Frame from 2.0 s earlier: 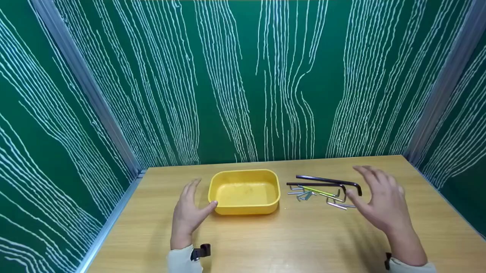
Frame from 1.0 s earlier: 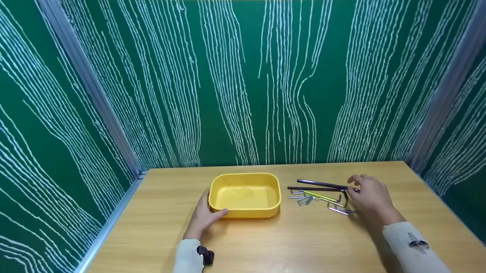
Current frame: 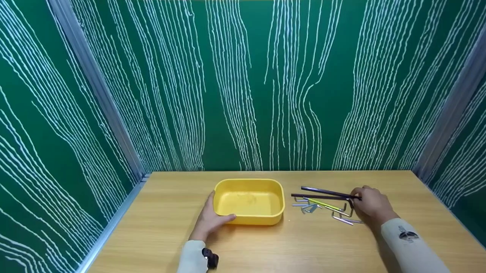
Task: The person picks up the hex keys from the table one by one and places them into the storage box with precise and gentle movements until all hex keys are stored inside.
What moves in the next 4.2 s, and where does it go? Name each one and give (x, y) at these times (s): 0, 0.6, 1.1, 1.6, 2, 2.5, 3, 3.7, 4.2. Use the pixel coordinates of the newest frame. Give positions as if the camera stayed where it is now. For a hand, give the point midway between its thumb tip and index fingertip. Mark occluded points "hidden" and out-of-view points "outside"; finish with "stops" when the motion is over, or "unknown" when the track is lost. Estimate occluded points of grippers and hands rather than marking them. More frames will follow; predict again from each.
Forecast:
large black hex key: (335, 193) (334, 192) (334, 193) (335, 190) (336, 190) (334, 188) (325, 183) (316, 180) (304, 180)
right hand: (361, 197) (360, 195) (360, 196) (359, 194) (359, 194) (359, 191) (354, 185) (344, 181) (332, 180)

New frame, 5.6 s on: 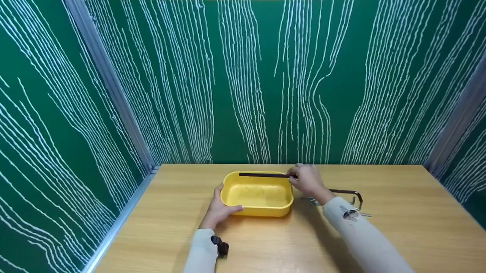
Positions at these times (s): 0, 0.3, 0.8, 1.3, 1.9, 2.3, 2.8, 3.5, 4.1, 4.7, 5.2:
large black hex key: (270, 175) (266, 177) (262, 180) (258, 183) (256, 185) (257, 190) (257, 191) (257, 193) stops
right hand: (298, 175) (294, 176) (289, 179) (284, 182) (282, 186) (283, 189) (283, 190) (283, 192) stops

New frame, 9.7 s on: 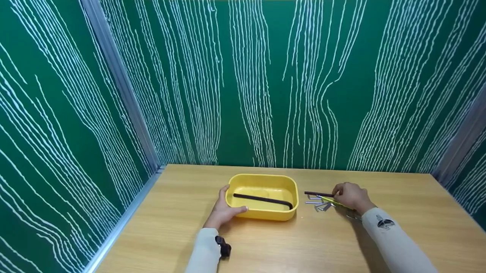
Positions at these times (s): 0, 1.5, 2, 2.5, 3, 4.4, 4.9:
slimmer black hex key: (332, 196) (330, 193) (332, 194) (334, 191) (333, 188) (315, 176) (312, 176)
right hand: (344, 195) (347, 195) (345, 196) (346, 193) (344, 189) (326, 179) (320, 178)

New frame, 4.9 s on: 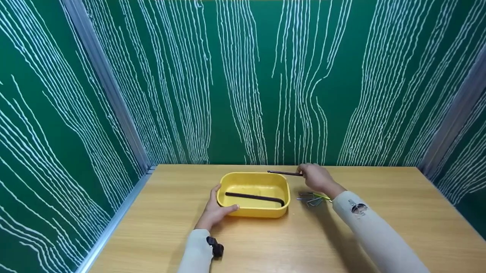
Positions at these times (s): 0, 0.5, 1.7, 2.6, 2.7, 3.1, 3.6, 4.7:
slimmer black hex key: (298, 174) (295, 176) (279, 177) (270, 180) (269, 180) (265, 181) (261, 184) (256, 186)
right hand: (311, 174) (307, 176) (291, 176) (282, 179) (281, 179) (278, 180) (274, 183) (268, 185)

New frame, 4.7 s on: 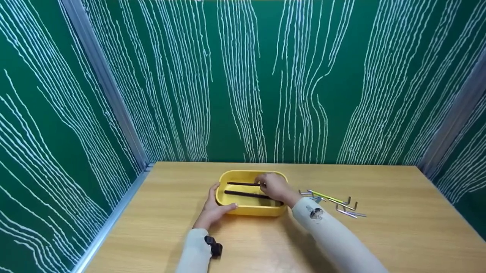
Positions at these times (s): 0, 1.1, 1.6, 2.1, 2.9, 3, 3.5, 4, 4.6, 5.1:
slimmer black hex key: (256, 184) (253, 191) (253, 193) (253, 196) (253, 200) stops
right hand: (268, 183) (267, 189) (266, 190) (265, 193) (267, 197) (267, 198) (267, 198) (266, 197) (266, 188) (282, 178)

